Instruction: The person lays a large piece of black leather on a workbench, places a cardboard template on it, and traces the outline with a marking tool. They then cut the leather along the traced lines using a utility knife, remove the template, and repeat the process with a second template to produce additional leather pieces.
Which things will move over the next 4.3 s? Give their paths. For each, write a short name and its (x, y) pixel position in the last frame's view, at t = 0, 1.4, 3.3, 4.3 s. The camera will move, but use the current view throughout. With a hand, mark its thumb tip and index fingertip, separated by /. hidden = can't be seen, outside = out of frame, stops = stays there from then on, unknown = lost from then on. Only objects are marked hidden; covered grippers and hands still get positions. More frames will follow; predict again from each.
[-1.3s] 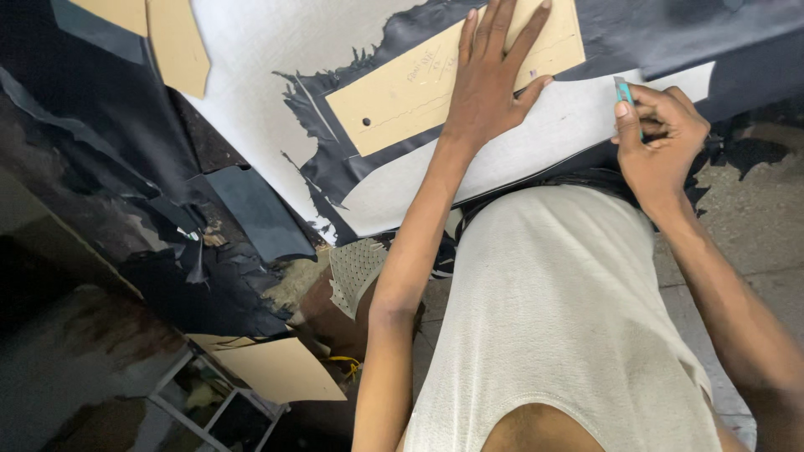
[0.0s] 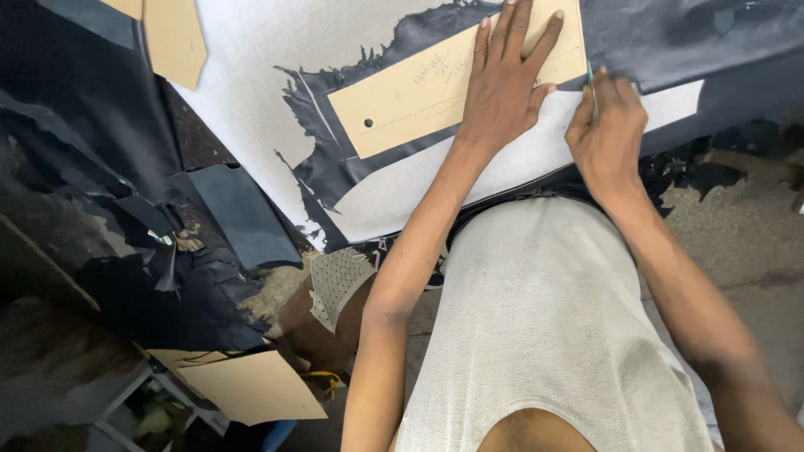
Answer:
teal utility knife: (592, 90) outside outside (497, 74)
small rectangular cardboard template: (457, 79) (451, 174) outside outside
left hand: (551, 82)/(556, 9) (392, 210)/(399, 194) (309, 130)/(301, 127) (264, 147)/(243, 136)
right hand: (593, 92)/(595, 69) (505, 9)/outside outside (500, 86)/(507, 71)

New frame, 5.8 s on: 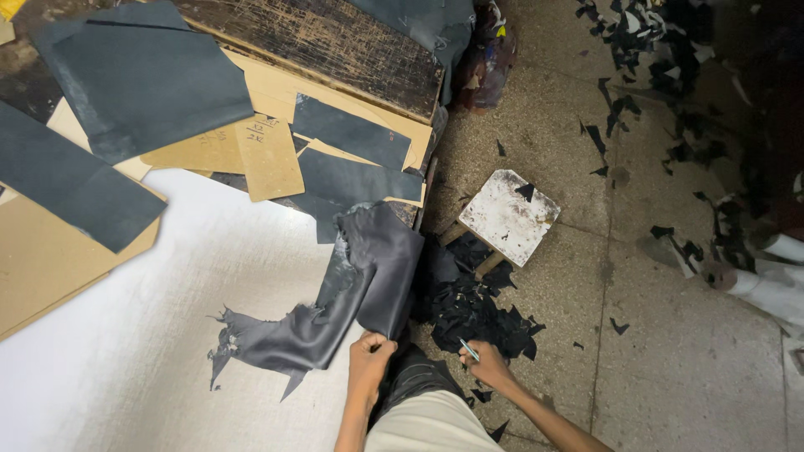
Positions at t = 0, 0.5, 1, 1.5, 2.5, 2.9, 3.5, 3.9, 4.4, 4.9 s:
teal utility knife: (470, 350) (334, 355) (296, 254) (158, 222) (294, 173) (350, 152) (344, 150) (341, 160) (303, 229) (353, 240)
large black leather hide: hidden (195, 323) (294, 276) (268, 259) (207, 261) (238, 242) (239, 268) (254, 270) (224, 317) (193, 345)
left hand: (391, 341)/(381, 351) (50, 450)/outside outside outside outside outside outside outside (194, 330)/(155, 336) (270, 203)/(239, 177)
right hand: (462, 356)/(464, 353) (325, 362)/(315, 334) (288, 261)/(285, 248) (179, 242)/(151, 219) (347, 145)/(363, 118) (332, 162)/(348, 160) (329, 152)/(341, 148) (324, 164)/(337, 161) (282, 225)/(305, 226) (333, 251)/(341, 235)

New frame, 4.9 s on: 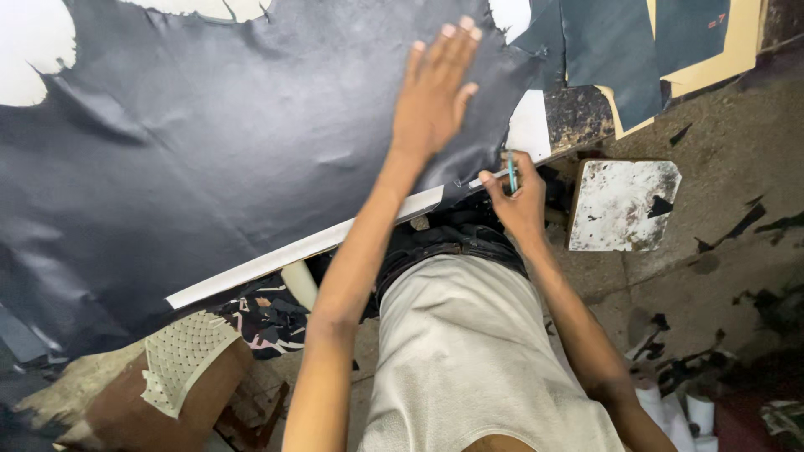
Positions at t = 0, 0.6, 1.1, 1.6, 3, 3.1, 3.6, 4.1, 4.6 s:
teal utility knife: (513, 176) (528, 165) (387, 189) (225, 183) outside outside outside (319, 81) (326, 268)
left hand: (470, 81)/(464, 28) (517, 123)/(515, 71) (134, 168)/(77, 150) (78, 238)/(31, 226) (128, 237)/(113, 223) (126, 238)/(111, 224) (99, 245)/(76, 231) (82, 248)/(56, 232) (148, 196)/(157, 174)
right hand: (484, 172)/(496, 161) (520, 171)/(528, 165) (364, 180)/(375, 200) (196, 165)/(220, 194) outside outside outside outside (309, 233)/(314, 194)

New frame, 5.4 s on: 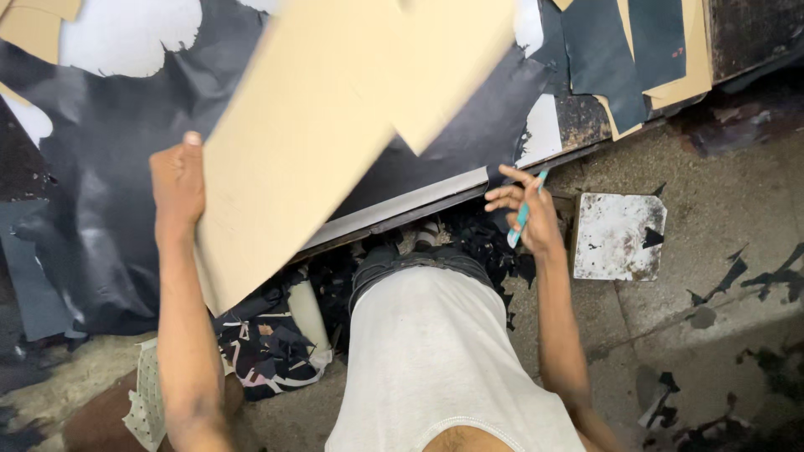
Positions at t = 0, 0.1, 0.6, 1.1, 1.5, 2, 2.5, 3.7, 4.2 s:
teal utility knife: (524, 211) (514, 205) (532, 155) (535, 139) (523, 140) (524, 149) (520, 154) (524, 162) (523, 167)
long curved cardboard template: (339, 113) (359, 169) (353, 161) (358, 165) (344, 160) (341, 156) (342, 157) (354, 157) (358, 155)
left hand: (197, 131)/(201, 169) (238, 137)/(223, 169) (265, 151)/(248, 131) (255, 261)/(197, 234) (255, 256)/(207, 230) (248, 248)/(192, 225) stops
right hand: (534, 178)/(505, 172) (537, 161)/(508, 160) (505, 147)/(514, 126) (505, 137)/(517, 117) (497, 139)/(514, 116) (502, 153)/(510, 133) (499, 156)/(507, 130) (505, 167)/(509, 144) (506, 168)/(511, 144)

